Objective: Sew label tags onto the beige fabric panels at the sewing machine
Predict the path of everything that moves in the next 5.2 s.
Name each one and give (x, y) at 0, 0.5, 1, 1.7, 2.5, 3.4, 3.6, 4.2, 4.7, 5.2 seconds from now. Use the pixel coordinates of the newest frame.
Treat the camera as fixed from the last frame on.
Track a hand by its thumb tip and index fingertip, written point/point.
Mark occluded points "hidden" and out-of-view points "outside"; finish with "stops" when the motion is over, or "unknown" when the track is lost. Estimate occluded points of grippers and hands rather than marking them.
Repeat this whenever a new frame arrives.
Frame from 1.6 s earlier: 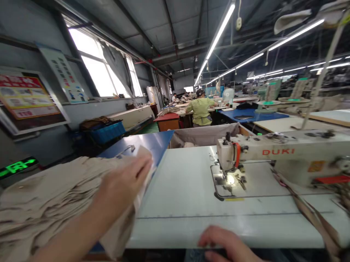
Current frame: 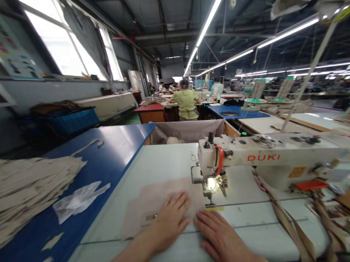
white label tag: hidden hidden hidden (78, 200) (178, 205) (198, 187) (201, 197) (202, 194) (201, 194) (185, 188)
left hand: (188, 218)/(193, 199) (106, 198)/(113, 190) (91, 201)/(96, 204) (82, 201)/(89, 200) (163, 208)/(171, 201) (197, 191)/(199, 190) (197, 193)/(201, 195) (198, 196)/(202, 197) stops
right hand: (203, 243)/(192, 222) (210, 221)/(205, 214) (210, 220)/(205, 213) (209, 222)/(205, 214) (188, 204)/(184, 205) (208, 198)/(205, 194) (208, 221)/(201, 214) stops

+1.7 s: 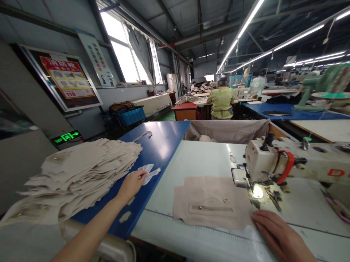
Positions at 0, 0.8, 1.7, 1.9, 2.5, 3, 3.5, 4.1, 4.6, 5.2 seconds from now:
beige zippered fabric panel: (211, 202) (211, 202) (206, 196) (203, 197) (201, 196) (202, 197) (202, 196) (203, 197) (205, 191) (206, 190)
white label tag: (142, 173) (226, 200) (244, 189) (246, 200) (247, 198) (246, 197) (227, 186) (226, 190) (227, 182) (229, 182)
left hand: (145, 175)/(148, 176) (212, 198)/(219, 195) (243, 193)/(244, 192) (241, 195)/(244, 198) (241, 198)/(245, 201) (243, 200)/(247, 203) (243, 200)/(248, 203) (244, 204)/(250, 202) (245, 197)/(249, 189) (247, 199)/(252, 191)
right hand: (258, 229)/(251, 219) (239, 202)/(229, 202) (256, 203)/(251, 199) (257, 228)/(247, 218) (256, 229)/(248, 218) (256, 229)/(248, 219) (256, 229)/(248, 218) (254, 212)/(250, 205) (253, 196)/(252, 196) (256, 196)/(253, 197)

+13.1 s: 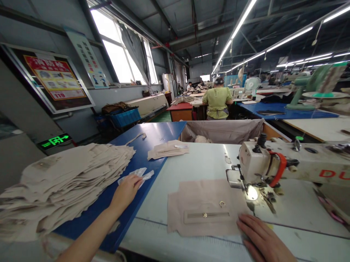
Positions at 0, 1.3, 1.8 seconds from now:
beige zippered fabric panel: (205, 208) (205, 208) (202, 200)
white label tag: hidden (240, 214) (235, 195)
left hand: (143, 179)/(144, 184) (237, 222)/(240, 217) (231, 194)/(234, 198)
right hand: (244, 243)/(235, 225) (240, 208)/(237, 215) (244, 221)/(236, 211)

